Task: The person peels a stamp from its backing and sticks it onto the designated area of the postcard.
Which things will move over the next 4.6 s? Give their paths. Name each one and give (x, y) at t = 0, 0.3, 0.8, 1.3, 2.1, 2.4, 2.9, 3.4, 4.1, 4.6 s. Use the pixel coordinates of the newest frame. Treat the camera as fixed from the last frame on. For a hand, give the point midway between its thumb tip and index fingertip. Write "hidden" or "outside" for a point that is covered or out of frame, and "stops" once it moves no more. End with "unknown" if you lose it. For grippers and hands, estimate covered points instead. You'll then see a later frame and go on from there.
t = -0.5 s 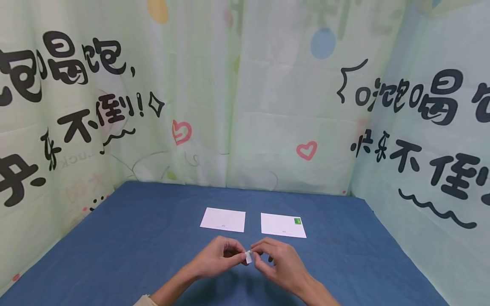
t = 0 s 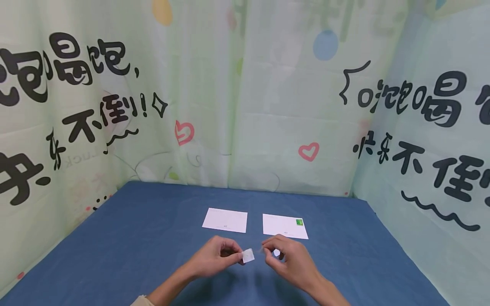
green postage stamp: (248, 255) (248, 256) (251, 256) (253, 257) (255, 257) (256, 257) (255, 253) (252, 244) (248, 229) (246, 224)
white stamp backing paper: (262, 249) (255, 267) stops
left hand: (251, 255) (252, 256) (254, 255) (255, 255) (258, 257) (256, 255) (246, 245) (233, 231) (227, 216) (220, 211)
right hand: (269, 248) (270, 249) (268, 251) (262, 260) (263, 259) (265, 254) (264, 252) (261, 244) (256, 230) (254, 225)

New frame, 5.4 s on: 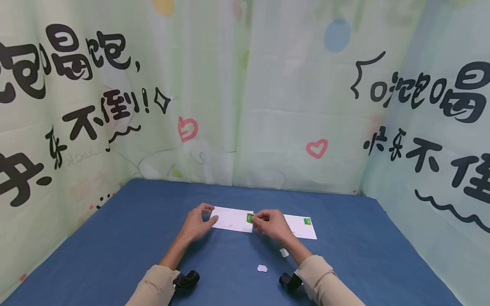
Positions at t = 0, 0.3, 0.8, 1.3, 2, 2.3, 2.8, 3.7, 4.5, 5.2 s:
left hand: (223, 212) (224, 216) (224, 221) stops

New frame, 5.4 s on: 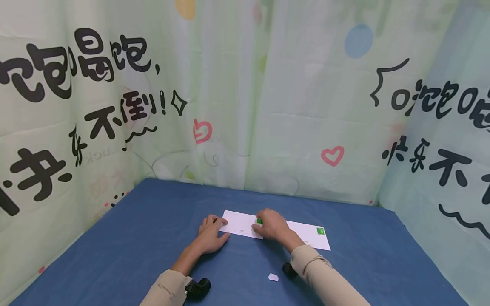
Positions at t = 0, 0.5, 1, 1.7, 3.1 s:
right hand: (261, 222) (261, 227) (261, 228) (262, 230) (277, 226)

